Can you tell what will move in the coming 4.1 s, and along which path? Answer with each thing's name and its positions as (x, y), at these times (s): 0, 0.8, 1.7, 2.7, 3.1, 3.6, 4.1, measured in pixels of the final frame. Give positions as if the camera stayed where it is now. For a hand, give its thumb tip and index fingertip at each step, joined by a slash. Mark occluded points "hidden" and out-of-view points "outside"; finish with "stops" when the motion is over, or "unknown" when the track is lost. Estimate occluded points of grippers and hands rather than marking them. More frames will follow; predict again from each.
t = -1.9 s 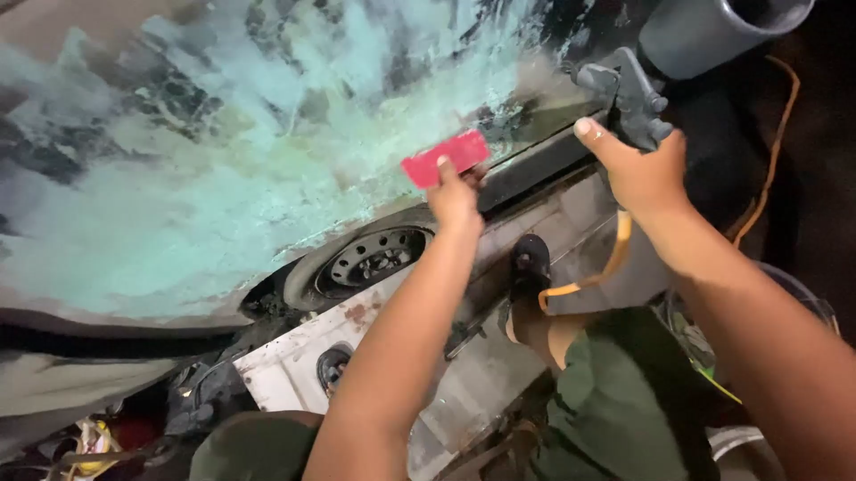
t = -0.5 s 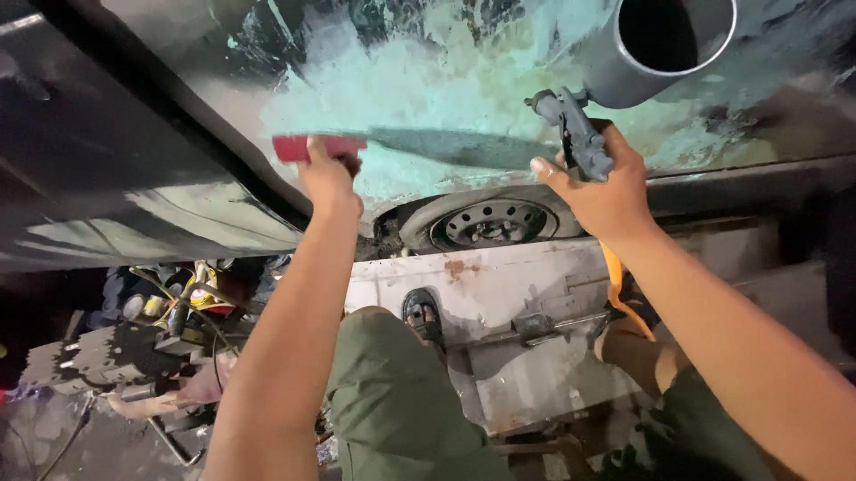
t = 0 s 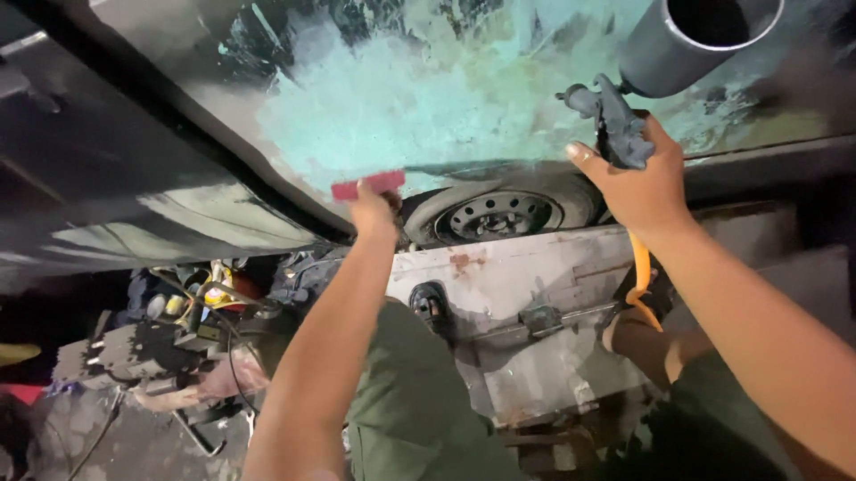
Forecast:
red plastic putty spreader: (368, 184) (330, 149) (442, 128) (514, 157) (549, 93) (609, 122) (571, 136)
gray spray gun with cup and orange hose: (623, 102) (663, 107) (770, 37) (798, 81) (839, 76) outside (829, 92)
left hand: (365, 178)/(361, 198) (335, 143)/(361, 146) (436, 129)/(448, 132) (514, 156)/(521, 165) (550, 90)/(564, 98) (605, 120)/(617, 133) (581, 121)/(575, 142)
right hand: (561, 155)/(604, 137) (614, 146)/(637, 127) (689, 97)/(723, 112) (717, 130)/(763, 141) (757, 129)/(802, 134) (816, 134)/outside (735, 145)/(775, 164)

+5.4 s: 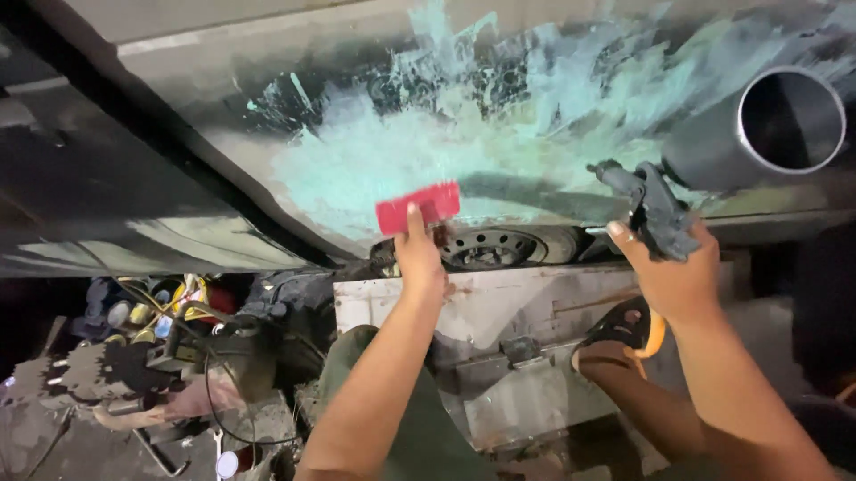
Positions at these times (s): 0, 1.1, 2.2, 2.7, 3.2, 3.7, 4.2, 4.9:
red plastic putty spreader: (417, 208) (315, 135) (415, 154) (425, 195) (466, 207) (501, 183) (520, 178) (592, 183)
gray spray gun with cup and orange hose: (661, 191) (620, 196) (705, 242) (683, 249) (692, 237) (740, 210) (780, 238) outside
left hand: (409, 209)/(417, 210) (297, 141)/(319, 135) (409, 156)/(437, 159) (421, 188)/(442, 192) (458, 206)/(465, 208) (502, 182)/(509, 183) (521, 174)/(534, 180) (595, 182)/(597, 187)
right hand: (618, 226)/(635, 223) (581, 235)/(603, 230) (659, 283)/(670, 283) (639, 288)/(651, 292) (650, 279)/(673, 278) (680, 244)/(691, 245) (715, 273)/(747, 309) (788, 242)/(808, 232)

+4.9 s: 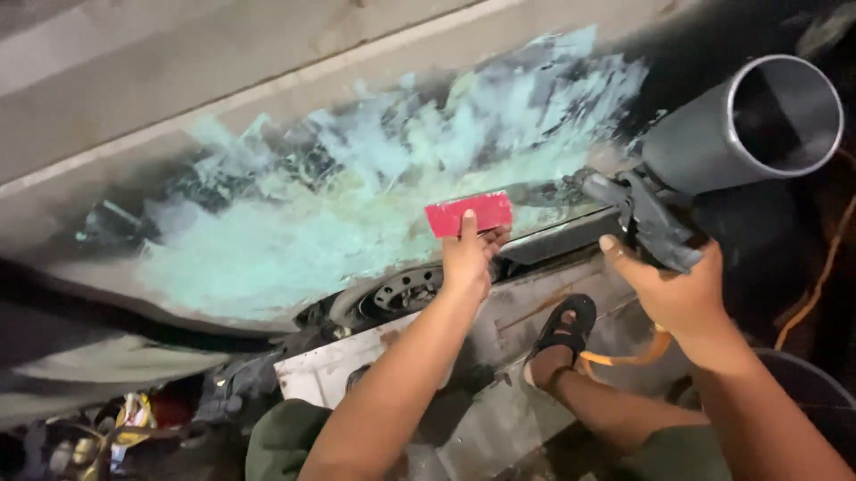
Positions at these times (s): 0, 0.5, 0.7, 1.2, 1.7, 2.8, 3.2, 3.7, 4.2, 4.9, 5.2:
red plastic putty spreader: (468, 214) (480, 194) (435, 163) (352, 240) (255, 210) (349, 296) (355, 273) (360, 210) (433, 221) (502, 201) (509, 172)
gray spray gun with cup and orange hose: (653, 200) (644, 213) (622, 223) (578, 228) (556, 248) (518, 218) (584, 210) (588, 174) (614, 145) (660, 172) (696, 187)
left hand: (468, 214)/(477, 216) (474, 192)/(493, 201) (434, 167)/(447, 156) (347, 243)/(364, 238) (244, 215)/(262, 197) (317, 315)/(336, 306) (363, 273)/(365, 264) (357, 208)/(362, 212) (431, 221)/(435, 226) (503, 196)/(505, 206) (503, 164)/(534, 165)
right hand: (609, 240)/(625, 226) (600, 257)/(627, 294) (584, 269)/(591, 267) (550, 278)/(560, 259) (527, 298)/(537, 280) (489, 268)/(500, 247) (540, 252)/(569, 249) (548, 215)/(570, 220) (601, 185)/(634, 183) (645, 226)/(652, 235) (661, 226)/(692, 254)

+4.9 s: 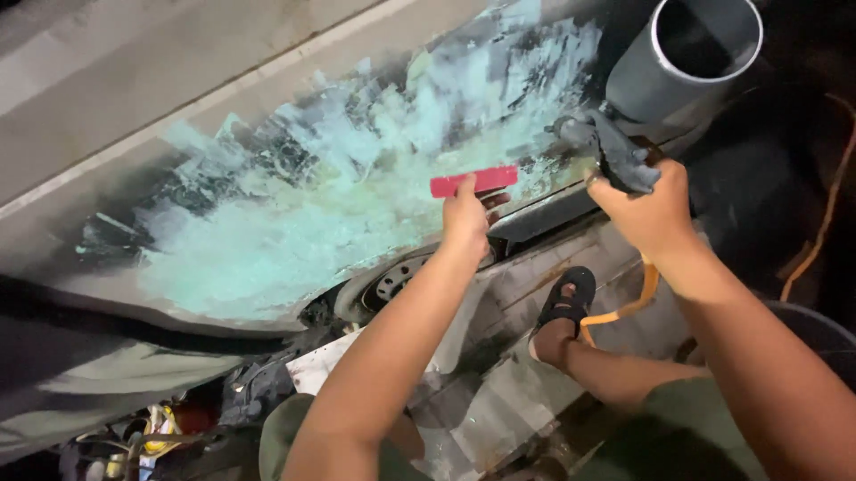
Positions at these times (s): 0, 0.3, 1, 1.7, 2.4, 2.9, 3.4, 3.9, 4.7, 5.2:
red plastic putty spreader: (473, 182) (477, 152) (531, 134) (394, 264) (367, 292) (289, 282) (225, 336) (167, 324) (287, 299) (343, 253)
gray spray gun with cup and orange hose: (615, 135) (647, 145) (671, 162) (577, 208) (532, 231) (519, 232) (445, 210) (415, 219) (510, 167) (552, 150)
left hand: (472, 176)/(478, 186) (471, 145)/(501, 143) (521, 134)/(533, 148) (387, 262)/(406, 273) (363, 290)/(372, 287) (274, 291)/(295, 287) (217, 342)/(239, 335) (159, 328)/(174, 317) (279, 301)/(297, 299) (339, 249)/(348, 246)
right hand: (607, 189)/(614, 197) (620, 187)/(650, 210) (631, 198)/(649, 218) (551, 243)/(578, 260) (515, 268)/(531, 255) (501, 263)/(512, 254) (423, 243)/(433, 224) (407, 250)/(391, 232) (489, 207)/(499, 210) (527, 192)/(542, 200)

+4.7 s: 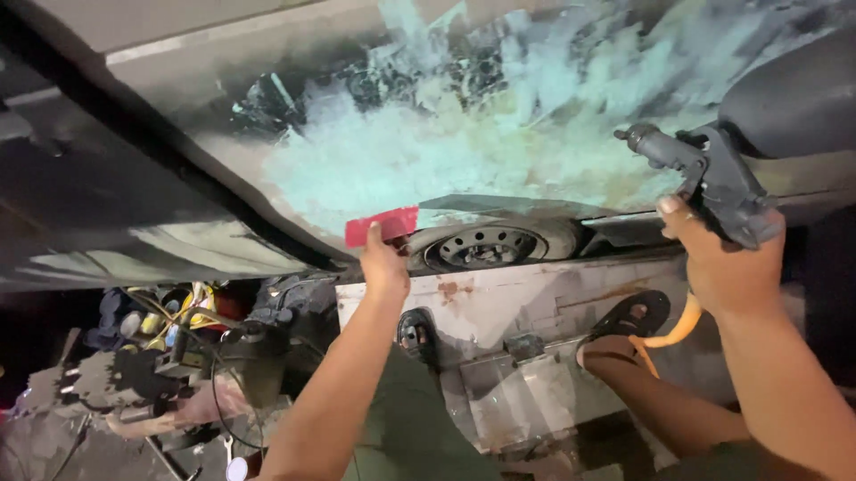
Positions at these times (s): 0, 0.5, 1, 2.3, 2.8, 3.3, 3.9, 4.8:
red plastic putty spreader: (381, 226) (449, 198) (574, 174) (672, 161) (514, 141) (444, 199) (393, 193) (298, 227)
gray spray gun with cup and orange hose: (720, 162) (784, 158) outside outside (828, 236) (770, 240) (714, 245) (648, 238)
left hand: (373, 225)/(389, 229) (448, 193)/(454, 194) (578, 169)/(580, 170) (675, 155)/(682, 173) (514, 135)/(486, 145) (435, 197)/(450, 219) (388, 191)/(399, 196) (294, 229)/(306, 225)
right hand: (669, 198)/(677, 206) (727, 196)/(738, 210) (836, 197)/outside (836, 284)/outside (760, 270)/(792, 244) (709, 281)/(722, 258) (660, 281)/(668, 264) (608, 279)/(614, 268)

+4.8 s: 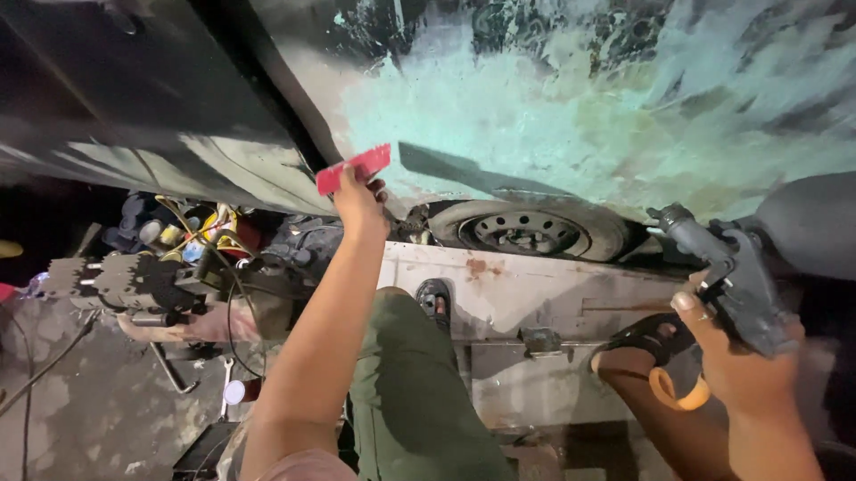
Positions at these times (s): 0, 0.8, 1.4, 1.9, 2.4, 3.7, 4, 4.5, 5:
red plastic putty spreader: (353, 168) (380, 123) (448, 151) (495, 162) (531, 133) (635, 208) (527, 273) (515, 270) (469, 320)
gray spray gun with cup and orange hose: (749, 262) (750, 277) (731, 279) (763, 306) (851, 307) outside (713, 313) (570, 324) (566, 335)
left hand: (349, 170)/(361, 169) (379, 132)/(371, 142) (444, 169)/(444, 165) (491, 157)/(504, 179) (524, 131)/(523, 148) (647, 207)/(590, 185) (525, 274)/(503, 275) (500, 256)/(516, 269) (462, 327)/(449, 311)
right hand: (686, 295)/(698, 285) (695, 307)/(703, 299) (680, 309)/(683, 303) (705, 329)/(708, 332) (772, 325)/(793, 309) (795, 322)/(823, 312) (673, 336)/(695, 327) (565, 349)/(572, 339) (577, 355)/(584, 335)

